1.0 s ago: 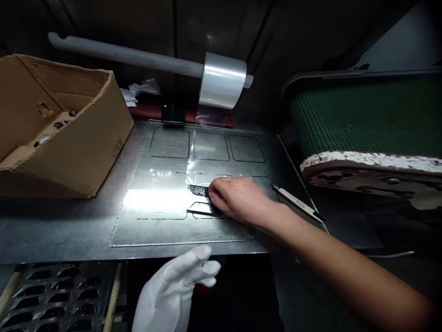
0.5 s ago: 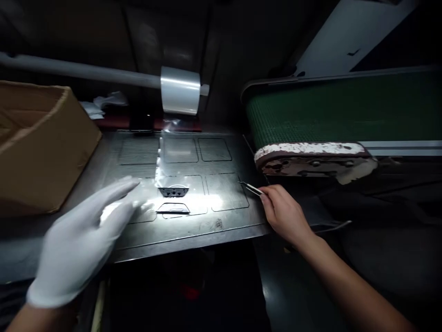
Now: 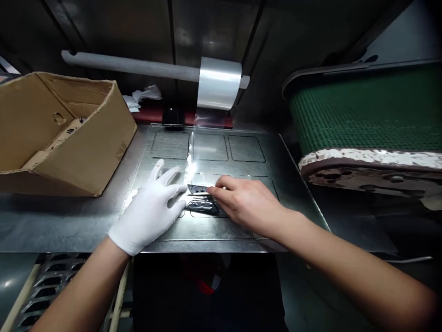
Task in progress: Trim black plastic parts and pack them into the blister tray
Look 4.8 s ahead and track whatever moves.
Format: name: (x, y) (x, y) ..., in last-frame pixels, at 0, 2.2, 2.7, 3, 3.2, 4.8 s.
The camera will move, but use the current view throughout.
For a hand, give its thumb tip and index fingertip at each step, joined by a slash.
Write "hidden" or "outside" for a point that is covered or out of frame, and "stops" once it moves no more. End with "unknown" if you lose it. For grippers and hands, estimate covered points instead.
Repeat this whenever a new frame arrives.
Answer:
left hand: (186, 199)/(187, 194) (103, 261)/(98, 265) (113, 249)/(107, 249) unknown
right hand: (222, 197)/(214, 192) (188, 290)/(189, 285) (200, 285)/(201, 281) (202, 282)/(202, 277) (211, 287)/(207, 283) unknown

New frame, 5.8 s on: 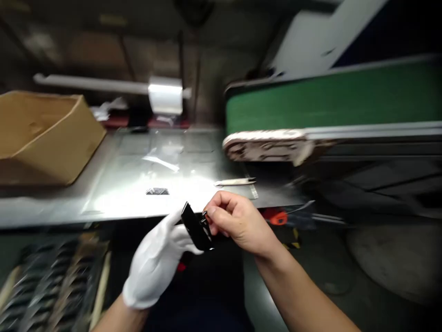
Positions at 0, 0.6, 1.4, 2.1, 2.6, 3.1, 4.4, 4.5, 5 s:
black plastic part: (197, 228) (125, 273) (147, 270) (99, 277) (111, 273) (124, 270) (123, 294) (124, 288) (124, 289)
white-handled trimming knife: (235, 182) (235, 182) (235, 182) (235, 182) (235, 182) (222, 184) (159, 279) (154, 292) (161, 255)
black plastic sprue: (206, 219) (150, 262) (167, 265) hidden hidden hidden hidden hidden hidden
left hand: (167, 228)/(188, 215) (131, 267)/(149, 251) (148, 275)/(163, 254) (109, 280)/(135, 263) unknown
right hand: (205, 219)/(212, 222) (153, 257)/(153, 261) (170, 268)/(166, 252) (137, 267)/(137, 267) (14, 151)/(15, 130) (223, 188)/(220, 188) (155, 288)/(148, 290) (153, 296)/(143, 293) (162, 264)/(148, 253)

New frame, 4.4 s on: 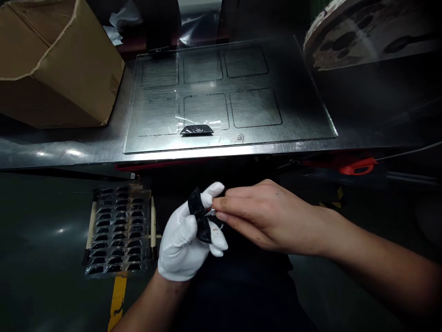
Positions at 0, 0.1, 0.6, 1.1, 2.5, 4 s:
black plastic part: (200, 217) (197, 211) (200, 212) (207, 211) (197, 205) (178, 200)
white-handled trimming knife: (213, 213) (211, 223) (214, 191) (213, 193) (228, 180) (212, 205)
left hand: (196, 215)/(213, 197) (195, 211)/(209, 196) (200, 211)/(215, 194) (211, 211)/(218, 195) (195, 203)/(205, 191) (181, 200)/(181, 187)
right hand: (223, 217)/(212, 219) (221, 225)/(206, 221) (233, 193)/(211, 182) (229, 194)/(211, 182) (241, 183)/(220, 174) (229, 205)/(222, 206)

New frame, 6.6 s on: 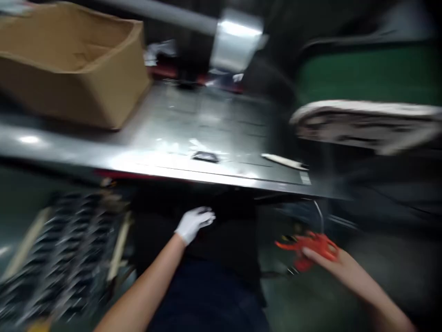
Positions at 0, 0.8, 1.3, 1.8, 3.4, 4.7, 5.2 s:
black plastic part: (205, 157) (205, 157) (205, 157) (205, 157) (207, 155) (104, 224) hidden
black plastic part: hidden (231, 202) (207, 141) stops
left hand: (212, 211)/(212, 209) (244, 208)/(234, 193) (204, 179)/(212, 180) (186, 132)/(181, 126) (213, 155)/(211, 157) (103, 211)/(106, 213) (115, 190)/(111, 189)

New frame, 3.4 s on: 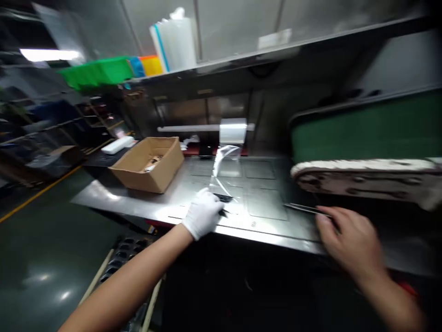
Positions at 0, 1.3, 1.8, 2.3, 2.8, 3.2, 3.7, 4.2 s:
black plastic part: (222, 212) (146, 271) hidden hidden hidden hidden hidden hidden
left hand: (226, 213)/(224, 214) (147, 257)/(149, 260) (158, 239)/(156, 237) unknown

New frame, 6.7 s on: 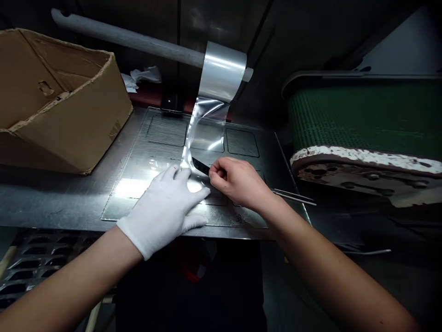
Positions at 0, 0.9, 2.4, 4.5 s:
black plastic part: (202, 167) (198, 182) (210, 184) hidden
left hand: (207, 220)/(204, 195) (189, 195)/(199, 188) (203, 185)/(205, 187) unknown
right hand: (213, 175)/(213, 179) (212, 183)/(210, 183) (253, 192)/(247, 178) outside

